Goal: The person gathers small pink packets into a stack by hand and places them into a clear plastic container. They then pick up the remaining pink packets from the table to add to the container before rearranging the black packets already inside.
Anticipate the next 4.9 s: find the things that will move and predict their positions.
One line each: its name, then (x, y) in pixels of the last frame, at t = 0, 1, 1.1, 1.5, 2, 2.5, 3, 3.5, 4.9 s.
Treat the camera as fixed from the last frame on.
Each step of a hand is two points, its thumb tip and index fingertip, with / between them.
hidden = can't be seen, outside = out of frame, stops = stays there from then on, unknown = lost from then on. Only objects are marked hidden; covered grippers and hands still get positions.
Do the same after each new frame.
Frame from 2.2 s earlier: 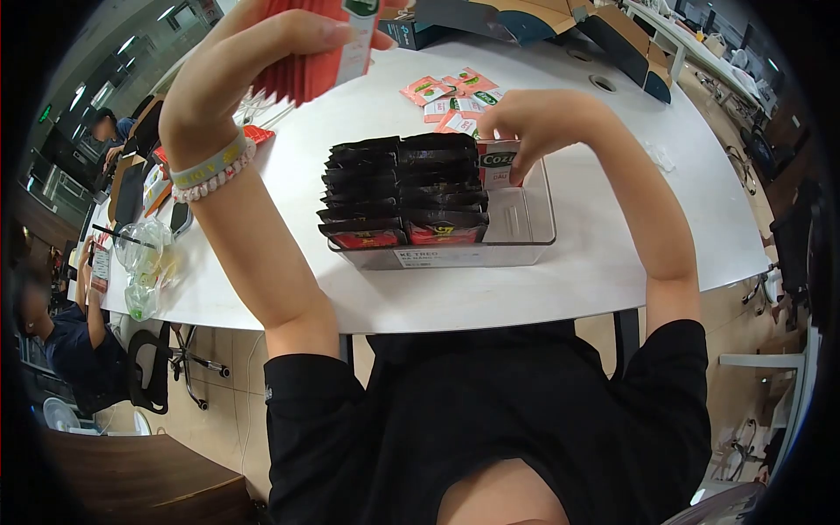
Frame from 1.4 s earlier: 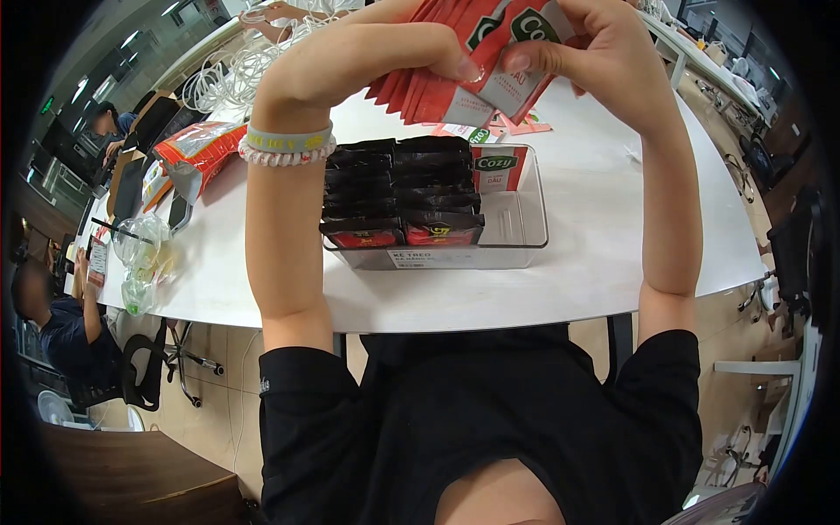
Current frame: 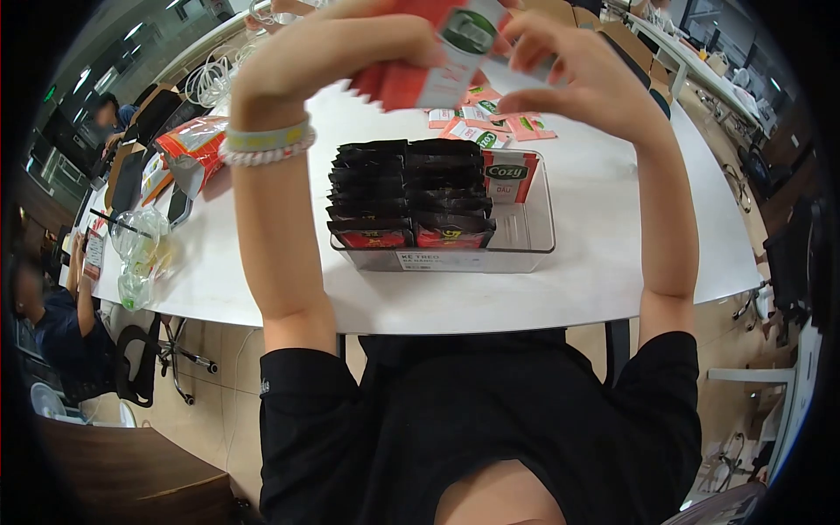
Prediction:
stack of red Cozy tea packets: (433, 55) (349, 41) (357, 41) (382, 39) (418, 35) (469, 63) (355, 20) (356, 20) (444, 49)
red Cozy tea packet: (518, 66) (512, 176) (512, 180) (507, 179) (510, 179) (515, 184) (515, 184) hidden hidden
red Cozy tea packet: hidden hidden hidden hidden hidden (544, 64) (521, 144) (508, 182) (514, 183)
left hand: (402, 39)/(500, 22) (347, 49)/outside (351, 50)/outside (416, 38)/outside (358, 20)/(376, 11) (500, 76)/(520, 51) (369, 17)/outside (379, 15)/outside (464, 42)/(448, 40)
right hand: (506, 106)/(510, 52) (506, 172)/(499, 139) (501, 184)/(490, 144) (522, 191)/(502, 147) (524, 178)/(510, 130) (542, 90)/(533, 35) (539, 160)/(528, 126) (519, 192)/(497, 155) (523, 131)/(530, 83)

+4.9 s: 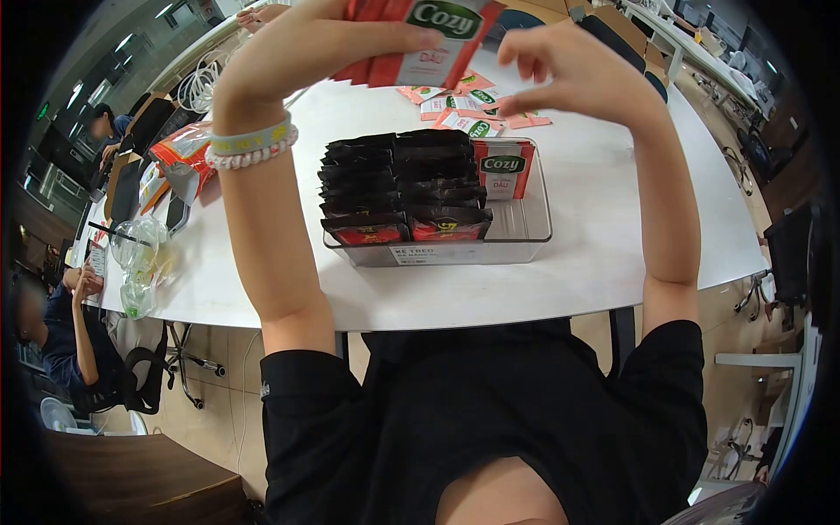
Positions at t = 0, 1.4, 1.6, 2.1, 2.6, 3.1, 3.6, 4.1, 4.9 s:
stack of red Cozy tea packets: (417, 39) (364, 28) (359, 28) (379, 35) (474, 57) (393, 33) (392, 33) (449, 47) (488, 53)
red Cozy tea packet: hidden (505, 158) (503, 175) (502, 175) (503, 180) (503, 180) hidden hidden hidden
red Cozy tea packet: hidden hidden hidden hidden (509, 60) (518, 134) (499, 185) stops
left hand: (435, 31)/(422, 30) (385, 10)/outside (388, 8)/outside (415, 14)/outside (519, 68)/(501, 60) (425, 15)/(438, 5) (418, 8)/outside (487, 40)/(462, 32) (529, 57)/(505, 62)
right hand: (509, 118)/(514, 69) (510, 150)/(514, 120) (513, 177)/(505, 140) (511, 174)/(505, 133) (510, 75)/(484, 4) (541, 145)/(525, 107) (511, 193)/(493, 146) (519, 140)/(503, 74) (502, 89)/(499, 8)

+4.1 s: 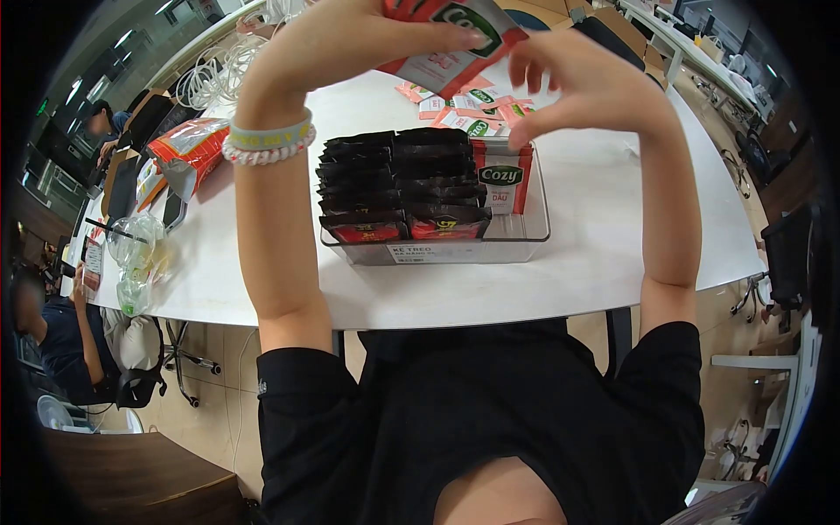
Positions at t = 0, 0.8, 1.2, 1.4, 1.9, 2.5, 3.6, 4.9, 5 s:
stack of red Cozy tea packets: (451, 45) (490, 52) (382, 21) (355, 15) (370, 23) (390, 31) (379, 28) hidden hidden
red Cozy tea packet: hidden (525, 68) (524, 134) (502, 167) (505, 192) (501, 190) (505, 198) hidden hidden
red Cozy tea packet: hidden hidden hidden hidden hidden hidden (513, 146) (506, 199) (506, 199)
left hand: (490, 39)/(465, 31) (531, 57)/(507, 61) outside/(408, 4) outside outside (438, 2)/outside outside (531, 77)/(498, 82) (516, 98)/(490, 88)
right hand: (519, 139)/(504, 73) (504, 87)/(502, 7) (529, 139)/(506, 100) (507, 172)/(473, 127) (510, 196)/(471, 132) (522, 192)/(492, 144) (535, 143)/(524, 113) (537, 54)/(536, 33) (533, 55)/(533, 40)

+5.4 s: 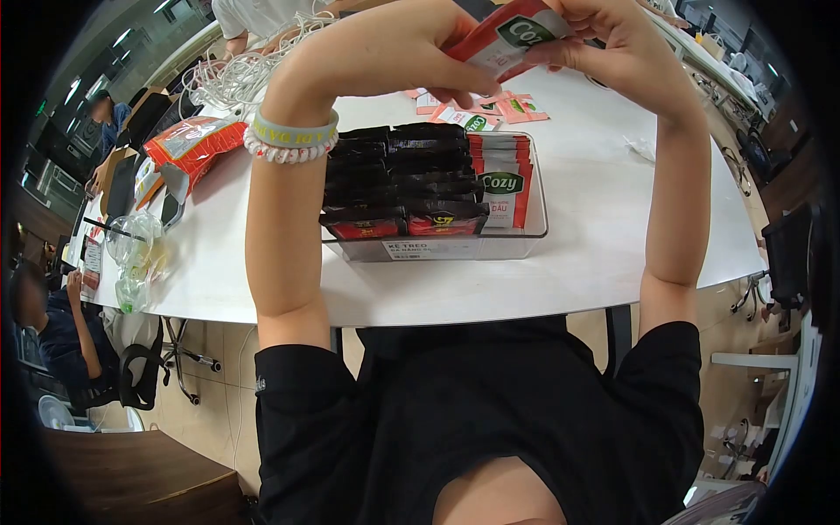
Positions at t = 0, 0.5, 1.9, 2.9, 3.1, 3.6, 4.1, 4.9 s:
clear plastic container with black packets: (432, 202) (432, 202) (432, 202) (432, 202) (436, 203) (457, 211) (466, 217) (463, 215)
red Cozy tea packet: (509, 42) (530, 79) (499, 186) (538, 210) stops
pink Cozy tea packet: (521, 108) hidden hidden (512, 103) (507, 103) (503, 67) (460, 66) (455, 71)
left hand: (495, 92)/(471, 85) (486, 95)/(480, 79) (435, 54)/(419, 41) (427, 66)/(414, 53) (429, 83)/(414, 60) (456, 95)/(453, 85) (459, 88)/(458, 94) (453, 89)/(434, 75)
right hand: (537, 56)/(552, 45) (540, 78)/(542, 66) (526, 181)/(491, 134) (519, 131)/(520, 102) (510, 124)/(528, 107) (514, 72)/(512, 71) (483, 99)/(478, 71) (487, 108)/(482, 100)

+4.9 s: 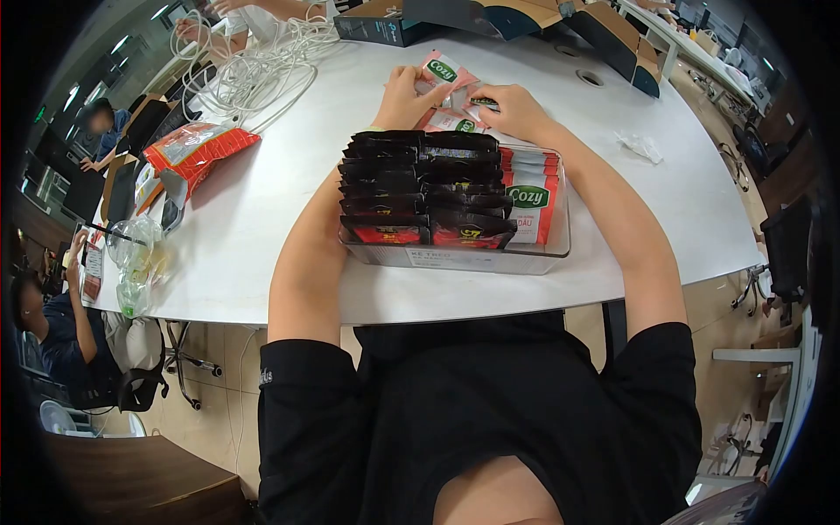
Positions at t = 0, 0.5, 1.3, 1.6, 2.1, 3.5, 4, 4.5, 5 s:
pink Cozy tea packet: (483, 101) (482, 80) (442, 72) hidden hidden hidden hidden hidden hidden
stack of pink Cozy tea packets: hidden hidden hidden (446, 81) (426, 61) (428, 73) (382, 74) (406, 74) (420, 75)
pink Cozy tea packet: hidden hidden hidden hidden hidden hidden (457, 112) (448, 88) hidden
left hand: (443, 91)/(425, 78) (436, 85)/(427, 74) (423, 78)/(432, 47) (436, 93)/(450, 63) (423, 76)/(425, 60) (437, 71)/(449, 84) (386, 62)/(399, 64) (411, 55)/(430, 66) (421, 66)/(432, 71)
right hand: (477, 109)/(473, 101) (491, 72)/(485, 68) (478, 107)/(465, 89) (472, 110)/(461, 91) (464, 117)/(474, 95) (461, 116)/(447, 92) (469, 104)/(465, 96) (476, 104)/(458, 93) (460, 111)/(456, 77)

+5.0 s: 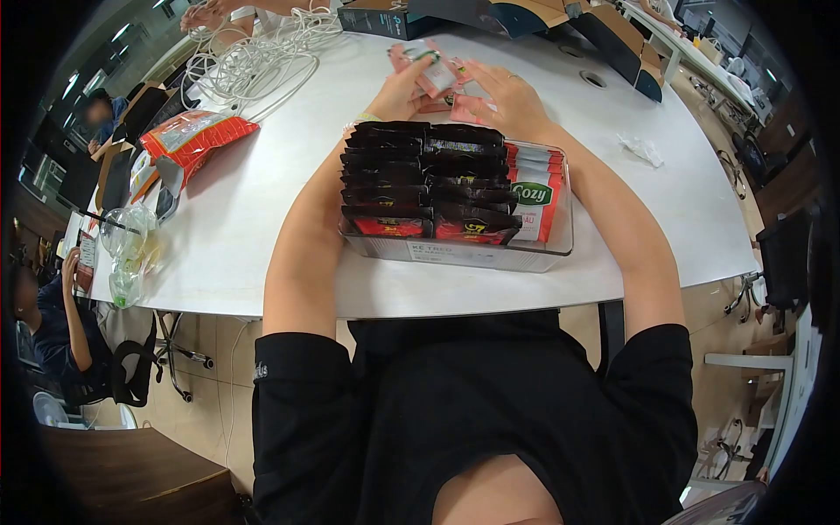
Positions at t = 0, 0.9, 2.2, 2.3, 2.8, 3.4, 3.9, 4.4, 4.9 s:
stack of pink Cozy tea packets: (424, 68) (401, 64) (396, 69) (396, 68) (419, 70) (414, 76) stops
pink Cozy tea packet: (472, 108) (505, 80) (487, 96) (488, 93) (488, 91) (490, 91) (491, 90) (470, 65) hidden
left hand: (426, 59)/(436, 65) (415, 63)/(421, 61) (398, 42)/(384, 47) (396, 41)/(378, 48) (439, 65)/(420, 48) (426, 55)/(420, 50) (403, 47)/(413, 57) (404, 46)/(418, 58) (431, 66)/(446, 69)
right hand: (464, 106)/(461, 72) (512, 58)/(509, 61) (476, 103)/(491, 90) (477, 101)/(497, 88) (482, 100)/(497, 95) (486, 98)/(496, 97) (494, 98)/(496, 95) (489, 83)/(481, 75) (446, 116)/(435, 92)

